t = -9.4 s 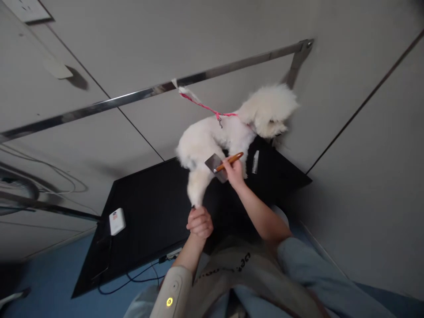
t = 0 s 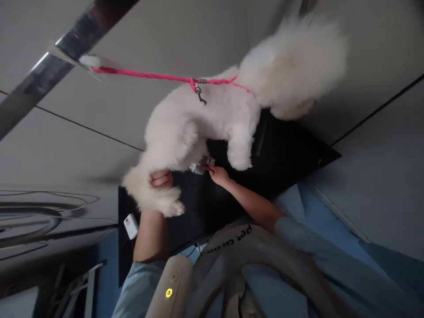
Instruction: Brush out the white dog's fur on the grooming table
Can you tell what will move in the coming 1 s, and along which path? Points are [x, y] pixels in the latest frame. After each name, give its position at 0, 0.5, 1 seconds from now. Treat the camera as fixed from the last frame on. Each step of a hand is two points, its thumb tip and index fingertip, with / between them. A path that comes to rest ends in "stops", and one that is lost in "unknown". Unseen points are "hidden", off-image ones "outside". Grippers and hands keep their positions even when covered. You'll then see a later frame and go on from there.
slicker brush with wooden handle: [205, 167] [210, 181] [204, 166]
small fluffy white dog: [209, 115] [217, 115] [215, 110]
left hand: [151, 162]/[151, 177] [155, 156]/[153, 174] [151, 151]/[148, 164]

